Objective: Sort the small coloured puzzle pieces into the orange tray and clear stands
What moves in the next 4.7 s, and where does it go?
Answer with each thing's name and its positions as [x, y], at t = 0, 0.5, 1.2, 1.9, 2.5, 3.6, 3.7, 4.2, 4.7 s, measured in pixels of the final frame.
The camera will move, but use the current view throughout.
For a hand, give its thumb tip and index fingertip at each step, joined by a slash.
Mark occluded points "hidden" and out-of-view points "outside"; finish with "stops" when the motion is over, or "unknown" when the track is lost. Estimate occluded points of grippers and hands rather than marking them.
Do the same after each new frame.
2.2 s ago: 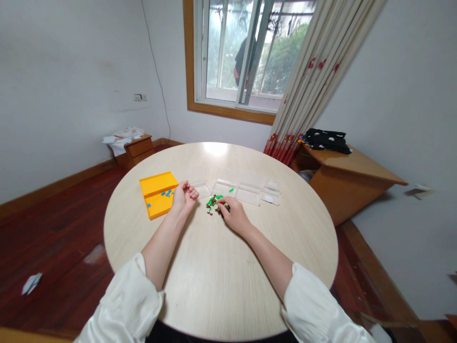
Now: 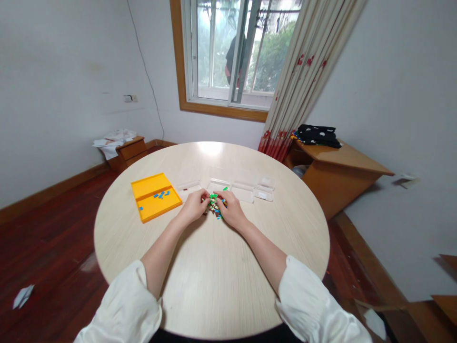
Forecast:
small green puzzle piece: hidden [214, 201] [223, 195] [226, 191] [224, 190] [224, 190] [224, 190] hidden hidden
left hand: [209, 200]/[210, 201] [214, 201]/[214, 205] [202, 199]/[203, 198] [199, 206]/[201, 207] [215, 195]/[210, 195] [216, 195]/[211, 196] [216, 195]/[211, 195] [204, 194]/[207, 195] [199, 198]/[204, 197]
right hand: [217, 199]/[211, 195] [215, 202]/[213, 203] [224, 199]/[222, 198] [228, 194]/[226, 184] [216, 200]/[211, 196] [214, 203]/[209, 204] [214, 203]/[209, 203] [225, 196]/[222, 186] [211, 208]/[206, 198]

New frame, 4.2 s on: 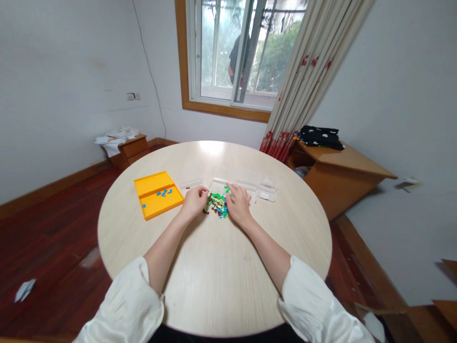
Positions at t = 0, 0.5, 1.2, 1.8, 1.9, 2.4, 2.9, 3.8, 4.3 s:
small green puzzle piece: hidden hidden hidden [221, 196] [222, 195] [229, 191] [227, 187] stops
left hand: [207, 192]/[210, 194] [201, 196]/[207, 195] [202, 197]/[207, 198] [208, 203]/[211, 205] stops
right hand: [228, 195]/[225, 185] [213, 206]/[208, 197] [219, 203]/[213, 205] [223, 200]/[215, 196] [223, 198]/[217, 195] [227, 195]/[230, 178] [227, 197]/[224, 182] [218, 205]/[208, 202] [217, 205]/[209, 203]

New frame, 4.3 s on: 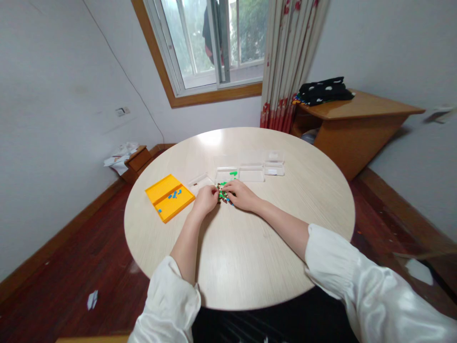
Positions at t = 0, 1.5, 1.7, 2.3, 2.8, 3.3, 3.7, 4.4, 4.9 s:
left hand: [217, 192]/[220, 195] [220, 193]/[224, 194] [219, 192]/[223, 193] [208, 183]/[210, 187] [199, 185]/[199, 188] [199, 186]/[198, 190] [200, 185]/[199, 188] stops

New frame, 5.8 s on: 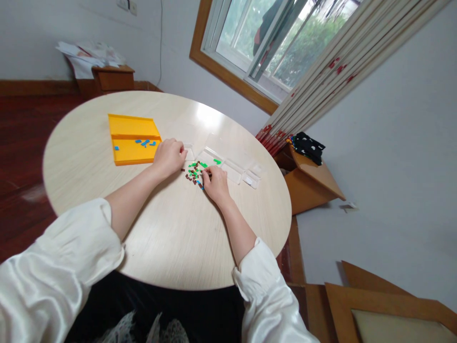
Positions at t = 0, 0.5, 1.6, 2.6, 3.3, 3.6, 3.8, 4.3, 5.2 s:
small brown puzzle piece: hidden [196, 162] [185, 150] [177, 146] [177, 146] [177, 146] [177, 146] hidden hidden
small green puzzle piece: hidden hidden hidden hidden [202, 165] [203, 164] [204, 165] [218, 163] [217, 162]
left hand: [185, 151]/[184, 154] [197, 166]/[198, 166] [185, 151]/[183, 153] [199, 165]/[201, 163] [202, 168]/[199, 171] [203, 168]/[200, 172] [202, 168]/[200, 172] [195, 159]/[198, 162] [186, 164]/[189, 167]
right hand: [203, 172]/[201, 174] [204, 169]/[204, 174] [202, 173]/[198, 172] [204, 170]/[199, 169] [204, 169]/[201, 164] [205, 169]/[200, 166] [205, 169]/[200, 166] [215, 168]/[215, 155] [207, 172]/[201, 165]

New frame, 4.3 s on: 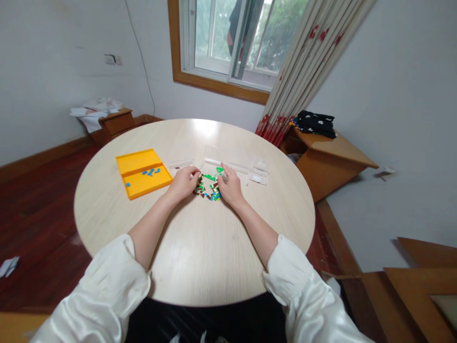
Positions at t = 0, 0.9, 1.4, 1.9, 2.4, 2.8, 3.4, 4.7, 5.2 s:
small green puzzle piece: hidden hidden hidden [205, 176] [204, 176] [206, 177] [209, 177] [219, 170] [219, 170]
left hand: [198, 174]/[202, 176] [192, 181]/[196, 182] [195, 181]/[197, 183] [204, 176]/[204, 175] [209, 178]/[206, 176] [209, 179]/[207, 176] [200, 174]/[202, 172] [195, 183]/[203, 183] [194, 181]/[201, 181]
right hand: [219, 176]/[216, 165] [213, 183]/[205, 178] [213, 182]/[205, 178] [208, 182]/[203, 177] [206, 182]/[203, 179] [206, 182]/[203, 181] [210, 180]/[209, 181] [222, 172]/[218, 170] [221, 174]/[217, 167]

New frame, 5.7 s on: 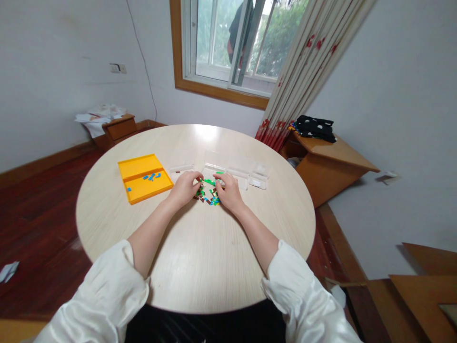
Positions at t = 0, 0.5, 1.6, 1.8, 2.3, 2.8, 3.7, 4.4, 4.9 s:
right hand: [217, 181]/[211, 178] [206, 188]/[200, 184] [216, 180]/[214, 172] [215, 181]/[214, 173] [215, 181]/[213, 173] [215, 181]/[212, 173] [214, 181]/[212, 173] [214, 182]/[212, 173] [209, 183]/[202, 179]

